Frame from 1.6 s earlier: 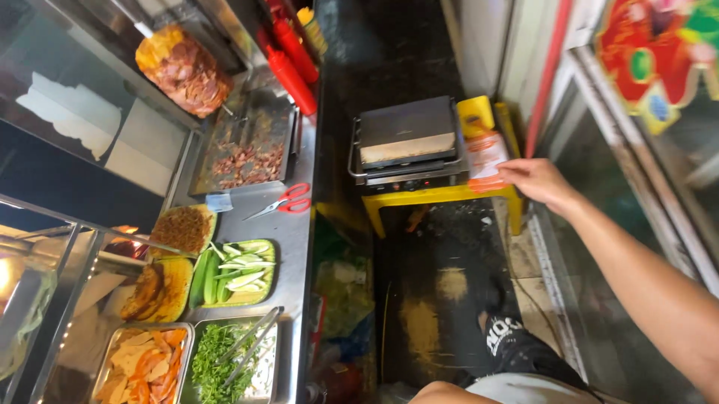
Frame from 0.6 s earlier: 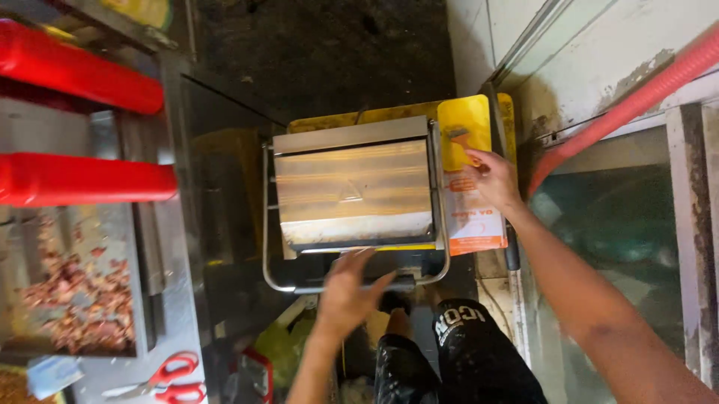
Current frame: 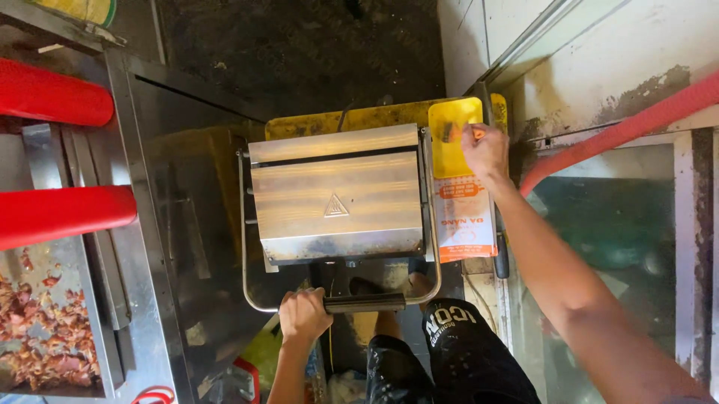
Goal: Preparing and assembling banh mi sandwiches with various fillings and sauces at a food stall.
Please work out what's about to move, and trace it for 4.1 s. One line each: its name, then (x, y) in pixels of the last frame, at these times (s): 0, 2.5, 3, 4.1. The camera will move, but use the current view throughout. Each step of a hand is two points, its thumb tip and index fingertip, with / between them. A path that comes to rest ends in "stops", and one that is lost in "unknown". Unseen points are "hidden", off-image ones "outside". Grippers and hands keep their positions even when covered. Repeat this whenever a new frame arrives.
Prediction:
steel sandwich press: (339, 204) (278, 170) (290, 175) (268, 191)
orange-handled basting brush: (463, 132) (322, 254) (350, 234) (316, 279)
left hand: (321, 310)/(320, 299) (212, 169)/(218, 159) (216, 189)/(206, 170) (213, 205)/(209, 182)
right hand: (469, 123)/(470, 130) (304, 271)/(294, 257) (331, 254)/(316, 235) (299, 302)/(287, 283)

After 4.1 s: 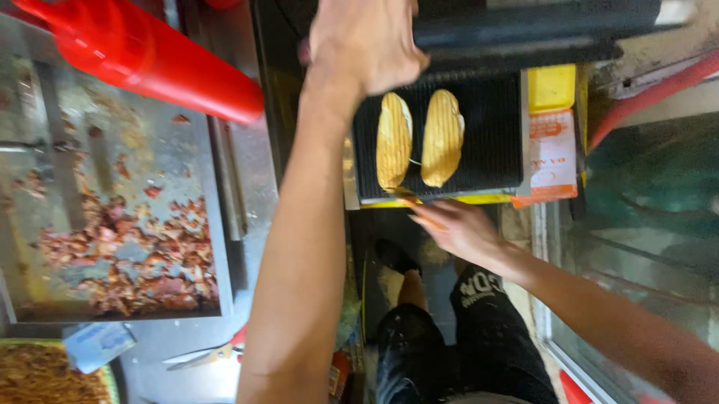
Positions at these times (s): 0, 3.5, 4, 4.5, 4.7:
steel sandwich press: (472, 45) (441, 135) stops
clear plastic bag: hidden hidden (620, 288) outside outside
left hand: (409, 61)/(399, 39) outside (489, 256)/(506, 213) outside outside

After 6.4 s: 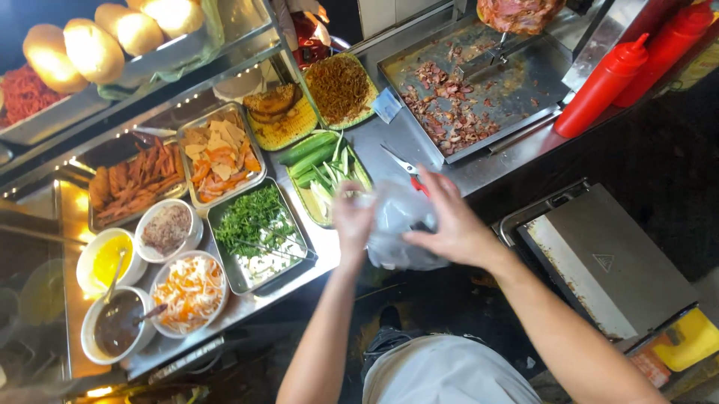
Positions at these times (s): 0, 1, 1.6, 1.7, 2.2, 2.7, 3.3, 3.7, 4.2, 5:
clear plastic bag: (399, 228) (388, 154) stops
orange and white paper sleeve: hidden hidden (618, 377) (617, 375) (612, 373) (677, 393) (482, 338) (323, 369) (284, 342) (465, 311)
metal tongs: (273, 236) (273, 236) (273, 236) (273, 236) (273, 236) (273, 236) (273, 236) (273, 236) (263, 233) (490, 234)
left hand: (362, 189)/(352, 189) (380, 200)/(359, 181) (623, 346)/(617, 331) (645, 362)/(637, 345) (649, 369)/(640, 355) outside/(683, 361) (468, 318)/(466, 306) (274, 348)/(292, 350) (259, 359)/(262, 353) (465, 316)/(454, 307)
right hand: (416, 218)/(427, 168) (476, 229)/(496, 205) (613, 403)/outside (607, 400)/outside (600, 393)/outside (684, 373)/(677, 377) (482, 297)/(479, 291) (283, 339)/(278, 335) (272, 264)/(272, 234) (505, 269)/(498, 262)

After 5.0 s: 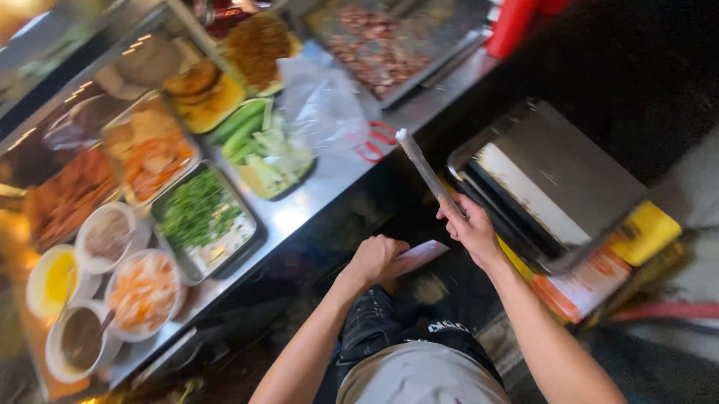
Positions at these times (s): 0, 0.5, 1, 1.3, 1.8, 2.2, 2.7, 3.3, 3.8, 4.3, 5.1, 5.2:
steel sandwich press: (548, 182) (559, 177) (591, 153) (607, 148) (611, 154) (551, 178) stops
clear plastic bag: (324, 110) (324, 110) (324, 110) (324, 110) (324, 110) (324, 110) (324, 110) (324, 110) (324, 110) (324, 110) (336, 123) (331, 118)
orange and white paper sleeve: (418, 258) (459, 214) (518, 154) (548, 129) (541, 133) (453, 207) (472, 116) (319, 102) (306, 117) (389, 163) (318, 105) (318, 108)
metal tongs: (429, 177) (529, 264) (487, 227) (481, 197) (490, 208) (492, 344) (545, 273) (410, 167) (390, 70) stops
toasted banh mi sandwich: hidden hidden (532, 141) (532, 141) (536, 147) (526, 251) (519, 180) (317, 107) (298, 99) (385, 131) (290, 96) (295, 101)
left hand: (416, 263)/(407, 257) (466, 208)/(462, 201) (511, 153)/(504, 132) (536, 120)/(543, 106) (533, 129)/(544, 115) (457, 202)/(460, 197) (464, 123)/(458, 131) (307, 109)/(296, 105) (307, 119)/(307, 119) (302, 152)/(290, 144) stops
right hand: (445, 208)/(439, 204) (535, 289)/(516, 289) (485, 245)/(478, 240) (473, 210)/(473, 207) (486, 226)/(489, 223) (501, 369)/(500, 356) (575, 307)/(564, 282) (426, 173)/(417, 158) (400, 81)/(408, 64) (408, 158)/(394, 162) (310, 121)/(314, 115) (309, 122)/(314, 116)

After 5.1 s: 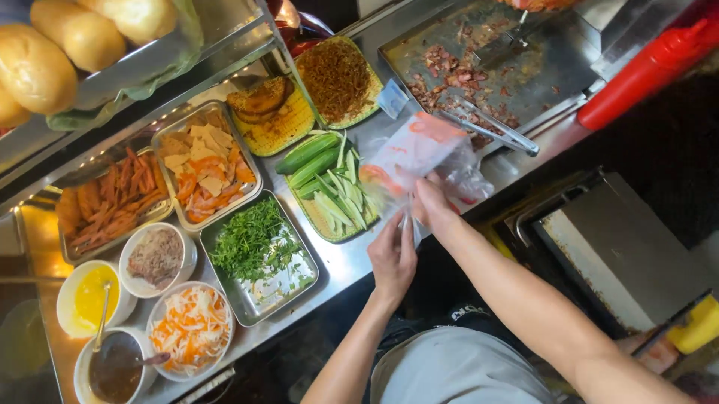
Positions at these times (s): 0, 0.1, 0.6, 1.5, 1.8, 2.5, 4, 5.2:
clear plastic bag: (433, 180) (424, 170) (414, 174) stops
orange and white paper sleeve: hidden hidden hidden (643, 370) outside (527, 185) (442, 101) hidden
left hand: (404, 222)/(398, 209) (406, 218)/(399, 202) (449, 222)/(439, 200) outside/(708, 397) outside (489, 161)/(499, 149) (428, 105)/(424, 106) (502, 281)/(502, 276)
right hand: (401, 171)/(403, 162) (392, 166)/(397, 159) (548, 238)/(547, 229) outside outside (533, 139)/(532, 126) (472, 91)/(466, 81) unknown

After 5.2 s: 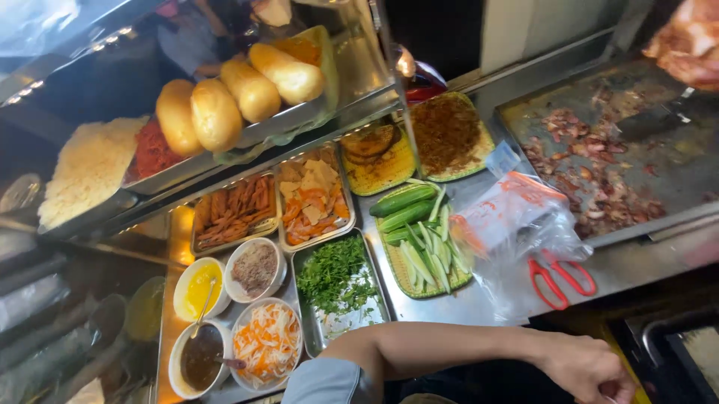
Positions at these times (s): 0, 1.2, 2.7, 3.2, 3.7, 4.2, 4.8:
steel sandwich press: (680, 359) outside outside outside stops
orange and white paper sleeve: hidden outside outside outside (637, 229) (462, 198) (580, 266)
metal tongs: hidden outside outside outside outside (627, 215) (641, 198)
toasted banh mi sandwich: hidden outside outside outside (621, 276) (478, 227) (598, 308)
left hand: outside/(613, 401) outside (620, 403)/(609, 389) outside (616, 289)/(604, 274) (464, 201)/(464, 193) (589, 266)/(577, 261)

